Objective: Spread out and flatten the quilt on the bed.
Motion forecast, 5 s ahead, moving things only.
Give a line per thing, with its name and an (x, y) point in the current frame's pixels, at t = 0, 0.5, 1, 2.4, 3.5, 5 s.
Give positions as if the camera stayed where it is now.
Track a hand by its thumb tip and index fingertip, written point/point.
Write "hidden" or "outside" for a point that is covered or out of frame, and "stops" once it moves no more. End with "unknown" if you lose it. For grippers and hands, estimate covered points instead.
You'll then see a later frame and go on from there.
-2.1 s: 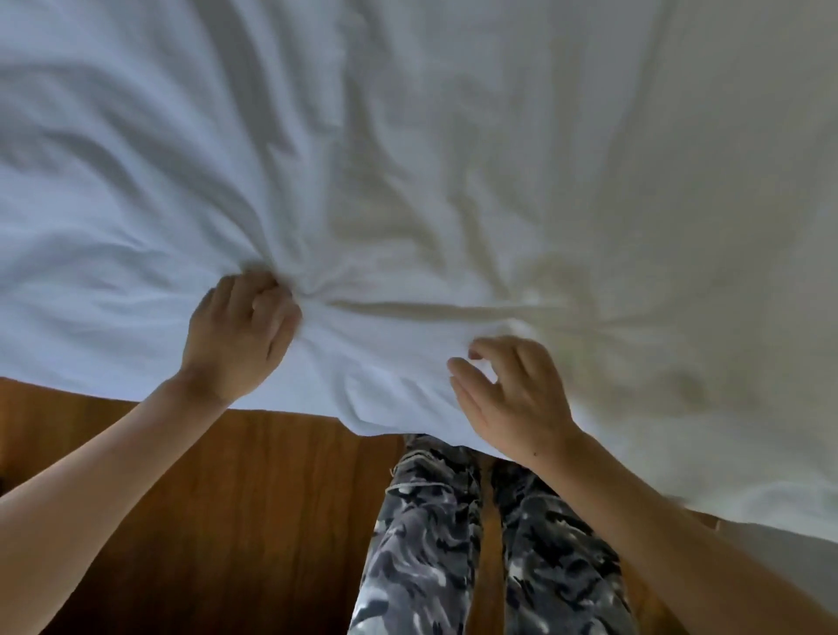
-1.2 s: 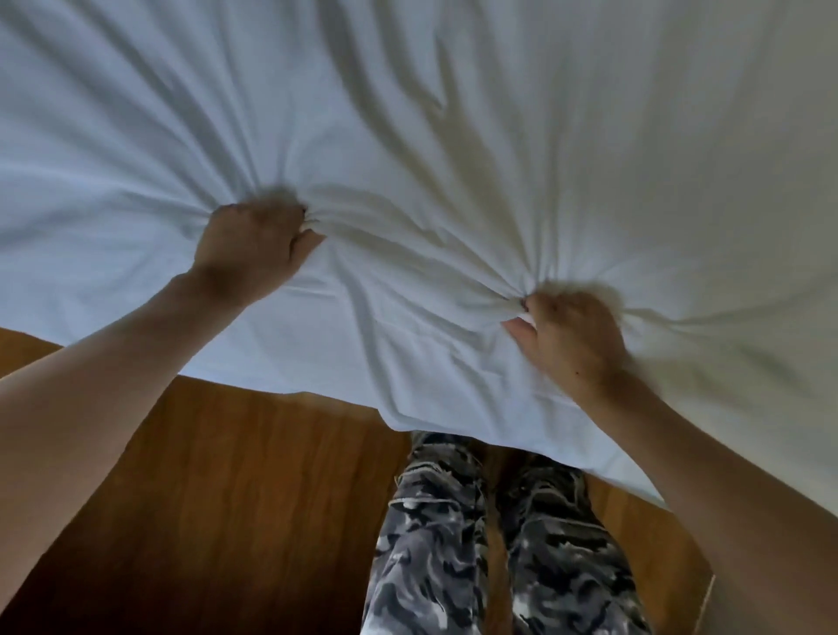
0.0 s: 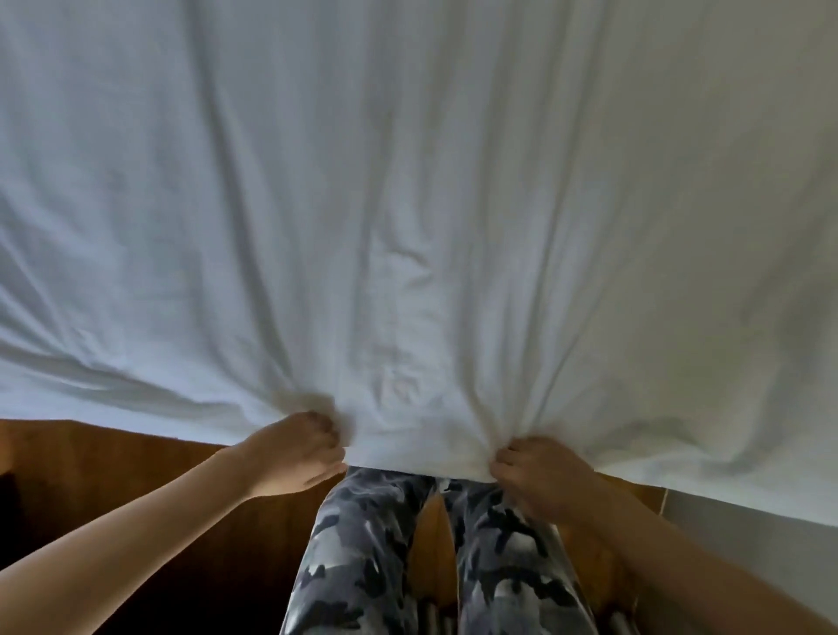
white quilt: (419, 236) (442, 208) (395, 220) outside outside outside
left hand: (351, 455)/(319, 462) (477, 337)/(490, 288) (492, 387)/(507, 329) outside outside outside
right hand: (513, 504)/(507, 489) (507, 358)/(511, 306) (616, 369)/(665, 325) outside outside outside

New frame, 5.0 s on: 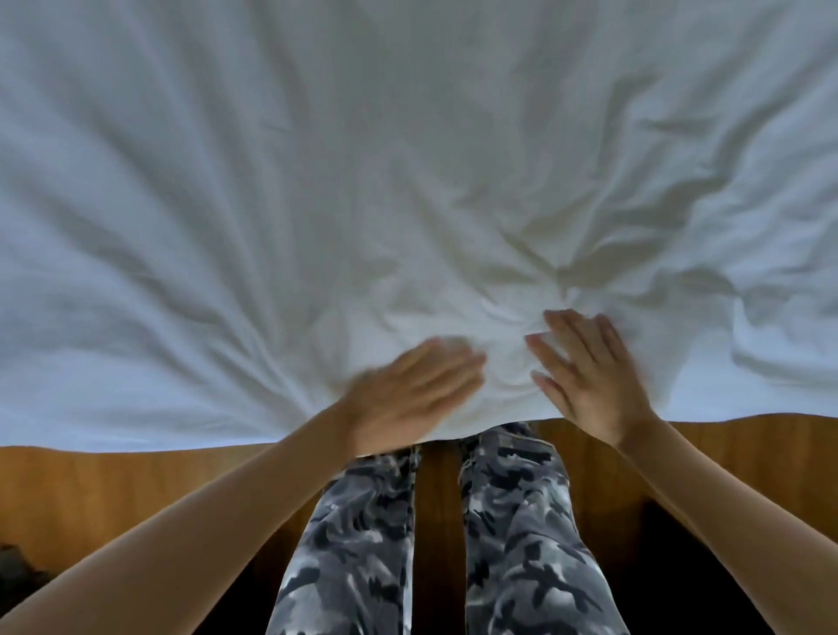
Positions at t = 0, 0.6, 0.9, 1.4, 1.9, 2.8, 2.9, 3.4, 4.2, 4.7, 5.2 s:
white quilt: (432, 216) (508, 208) (553, 211) (533, 224) (559, 240) (499, 188) (490, 179) (328, 162) (93, 164) (258, 148) (546, 174)
left hand: (426, 396)/(476, 366) (452, 299)/(453, 294) (499, 368)/(488, 378) (527, 473)/(519, 460) (514, 437)/(532, 437) (462, 263)/(455, 216) (463, 263)/(454, 216) (17, 263)/outside outside (79, 244)/(47, 195) (539, 331)/(540, 273)
right hand: (533, 371)/(532, 328) (550, 275)/(554, 270) (617, 301)/(618, 334) (608, 411)/(618, 388) (630, 399)/(638, 412) (514, 272)/(522, 226) (516, 270)/(523, 226) (207, 282)/(224, 231) outside (218, 279)/(245, 233) (588, 332)/(604, 286)

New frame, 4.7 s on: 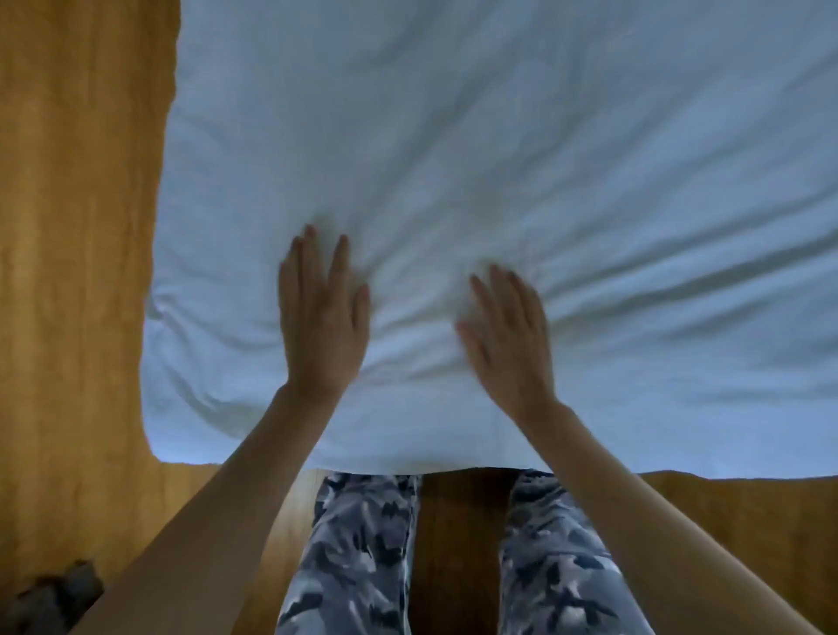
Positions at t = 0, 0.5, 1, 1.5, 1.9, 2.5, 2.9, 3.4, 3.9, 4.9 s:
white quilt: (524, 216) (709, 244) outside outside outside outside outside outside outside outside
left hand: (357, 282)/(338, 241) (699, 379)/(701, 328) outside outside outside outside outside outside outside outside
right hand: (461, 318)/(475, 280) (742, 383)/(753, 343) outside outside outside outside outside outside outside outside

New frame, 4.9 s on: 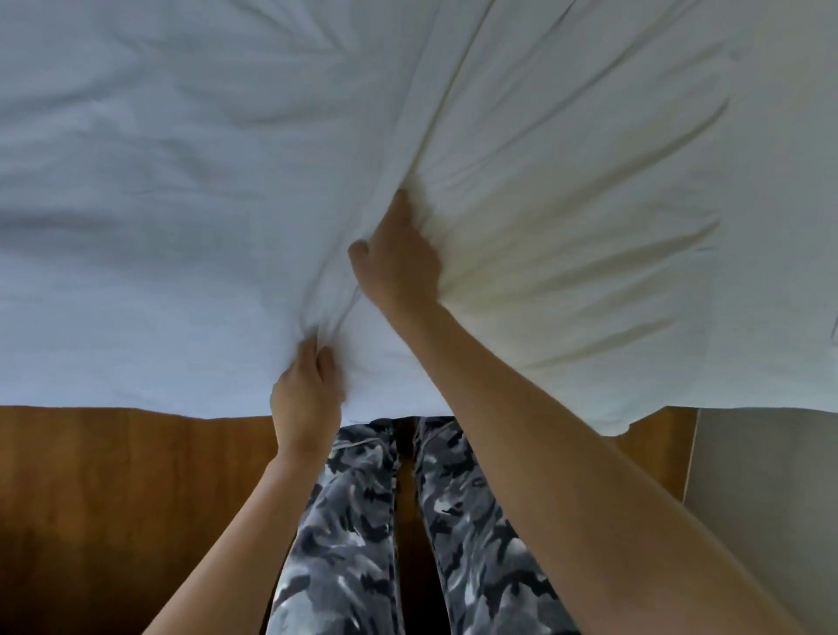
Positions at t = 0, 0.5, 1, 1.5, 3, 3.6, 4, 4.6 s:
white quilt: (295, 190) (332, 233) (354, 167) (300, 63) outside (385, 86) (403, 184) (370, 202)
left hand: (319, 347)/(318, 338) (327, 413)/(325, 385) (340, 369)/(326, 344) (447, 147)/(391, 107) outside (323, 71)/(309, 92) (328, 238)/(320, 273) (303, 341)/(299, 366)
right hand: (368, 242)/(402, 195) (573, 326)/(585, 289) (619, 312)/(649, 278) (509, 148)/(528, 115) (403, 1)/outside (461, 134)/(470, 91) (607, 321)/(626, 286) (671, 356)/(686, 354)

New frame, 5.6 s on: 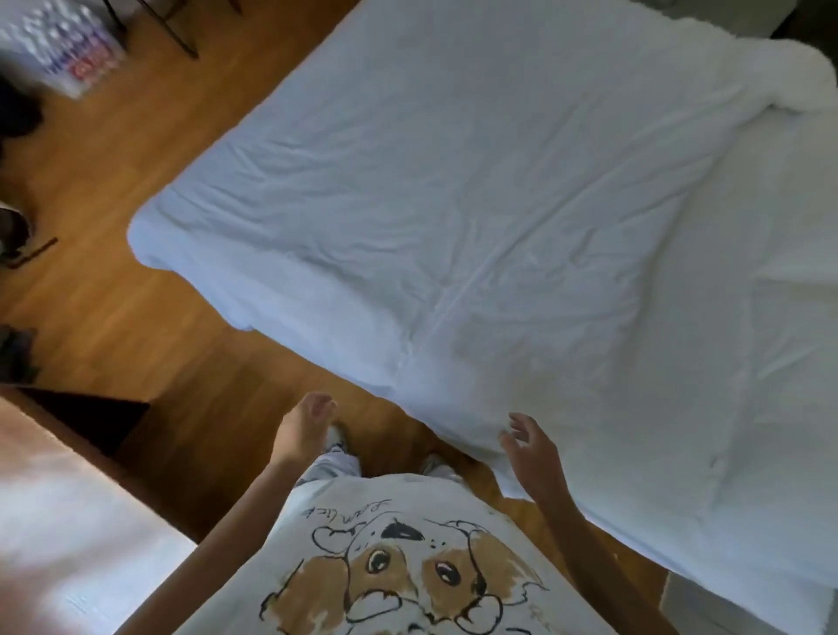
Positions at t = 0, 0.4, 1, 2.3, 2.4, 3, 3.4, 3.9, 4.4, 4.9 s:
left hand: (330, 400)/(329, 399) (165, 367)/(172, 364) outside outside outside outside outside outside outside outside
right hand: (500, 433)/(506, 418) (315, 339)/(329, 323) (61, 206)/(84, 196) outside outside outside outside outside outside outside

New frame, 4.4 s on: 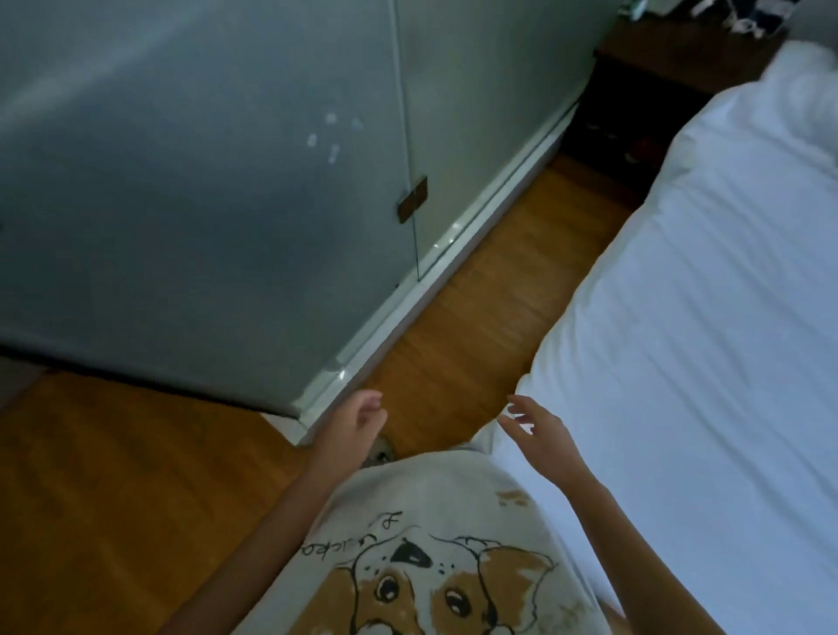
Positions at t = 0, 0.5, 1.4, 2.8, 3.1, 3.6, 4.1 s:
white quilt: (720, 380) (720, 380) (720, 380) (771, 158) (767, 168) (773, 248) (754, 283)
left hand: (383, 410)/(385, 395) (511, 231)/(511, 226) (728, 13)/(725, 20) (807, 127)/(802, 120) (769, 138)/(761, 137) (678, 202)/(679, 203) (658, 236)/(653, 241)
right hand: (499, 415)/(505, 400) (576, 277)/(586, 276) (737, 84)/(759, 97) (815, 144)/(825, 153) (783, 153)/(794, 162) (724, 221)/(733, 226) (683, 265)/(691, 252)

